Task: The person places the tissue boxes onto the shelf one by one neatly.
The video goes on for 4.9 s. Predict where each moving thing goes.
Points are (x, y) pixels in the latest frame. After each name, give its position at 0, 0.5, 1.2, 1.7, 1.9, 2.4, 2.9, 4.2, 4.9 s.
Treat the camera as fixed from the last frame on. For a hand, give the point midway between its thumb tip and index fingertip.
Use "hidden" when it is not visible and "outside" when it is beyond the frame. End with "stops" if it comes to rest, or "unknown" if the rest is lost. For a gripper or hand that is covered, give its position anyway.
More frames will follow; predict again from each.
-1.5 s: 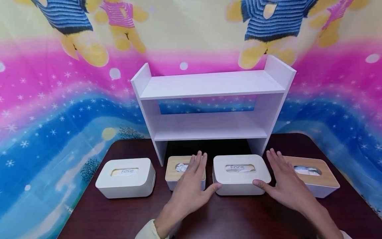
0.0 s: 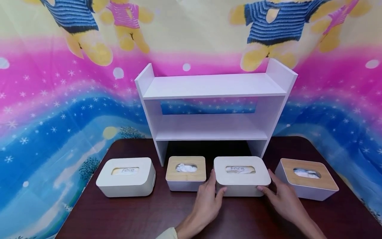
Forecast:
large white tissue box: (241, 176) (241, 175) (244, 171) (244, 164) (245, 160) (245, 148) (247, 138) (241, 121) (240, 120)
left hand: (222, 178) (221, 179) (223, 174) (222, 168) (221, 164) (221, 153) (222, 141) (220, 119) (221, 119)
right hand: (265, 177) (267, 176) (272, 172) (274, 165) (274, 161) (277, 148) (280, 138) (271, 116) (271, 117)

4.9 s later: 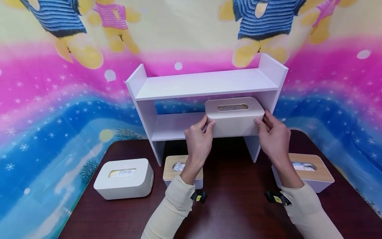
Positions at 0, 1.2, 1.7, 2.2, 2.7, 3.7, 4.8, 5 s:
small wood-lidded tissue box: (182, 172) (182, 172) (182, 172) (184, 171) (184, 171) (184, 172) (183, 153) (182, 150)
left hand: (214, 117) (184, 150) (173, 162) (170, 171) (169, 175) (169, 177) (166, 159) (164, 155)
right hand: (264, 112) (231, 152) (210, 165) (203, 171) (202, 174) (202, 173) (205, 154) (204, 150)

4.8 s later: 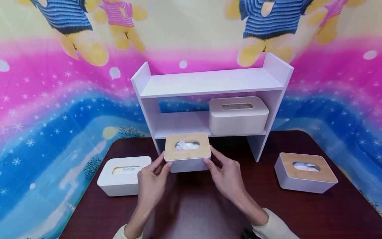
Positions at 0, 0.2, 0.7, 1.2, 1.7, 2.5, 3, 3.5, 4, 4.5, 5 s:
small wood-lidded tissue box: (187, 151) (186, 148) (183, 141) (182, 133) (180, 126) (179, 119) stops
left hand: (170, 156) (167, 153) (165, 142) (163, 135) (161, 126) (162, 119) (162, 117) (162, 118) (156, 132) (136, 147) (115, 160)
right hand: (209, 152) (208, 149) (205, 140) (204, 131) (201, 124) (199, 117) (197, 117) (197, 119) (196, 138) (181, 156) (168, 166)

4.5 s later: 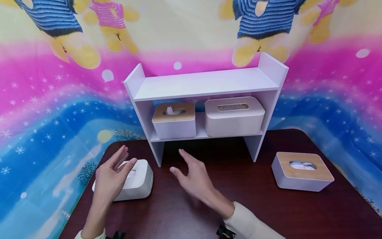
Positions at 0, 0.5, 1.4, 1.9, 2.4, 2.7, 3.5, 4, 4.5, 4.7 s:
large white tissue box: (124, 179) (124, 179) (124, 179) (123, 180) (126, 182) (132, 182) (154, 179) (173, 174) (180, 165) (180, 162)
left hand: (131, 151) (109, 165) (100, 181) (103, 187) (111, 187) (114, 189) (131, 185) (150, 177) (156, 170) (156, 167)
right hand: (177, 158) (164, 169) (151, 179) (147, 182) (149, 182) (155, 178) (179, 176) (197, 172) (206, 164) (207, 161)

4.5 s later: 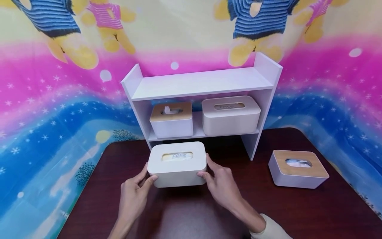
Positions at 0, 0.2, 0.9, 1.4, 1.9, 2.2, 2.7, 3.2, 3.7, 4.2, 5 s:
large white tissue box: (178, 163) (178, 160) (174, 150) (172, 136) (168, 124) (166, 117) (162, 104) (161, 88) (162, 73) stops
left hand: (154, 168) (153, 165) (147, 156) (142, 139) (136, 126) (133, 117) (126, 101) (124, 83) (127, 68) (131, 63) (135, 65)
right hand: (203, 163) (204, 159) (203, 148) (203, 132) (202, 120) (200, 111) (196, 96) (195, 78) (191, 65) (191, 60) (189, 63)

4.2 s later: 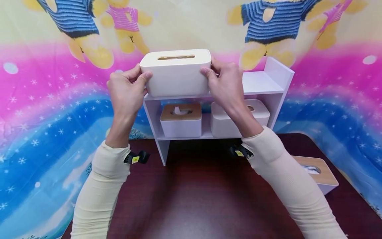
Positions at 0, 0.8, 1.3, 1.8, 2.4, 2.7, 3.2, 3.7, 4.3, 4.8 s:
left hand: (147, 64) (150, 67) (145, 73) (152, 107) (177, 139) (191, 146) (211, 152) (234, 156) (259, 163) (277, 168)
right hand: (204, 63) (201, 65) (215, 79) (239, 113) (257, 140) (265, 146) (279, 151) (300, 154) (326, 158) (335, 170)

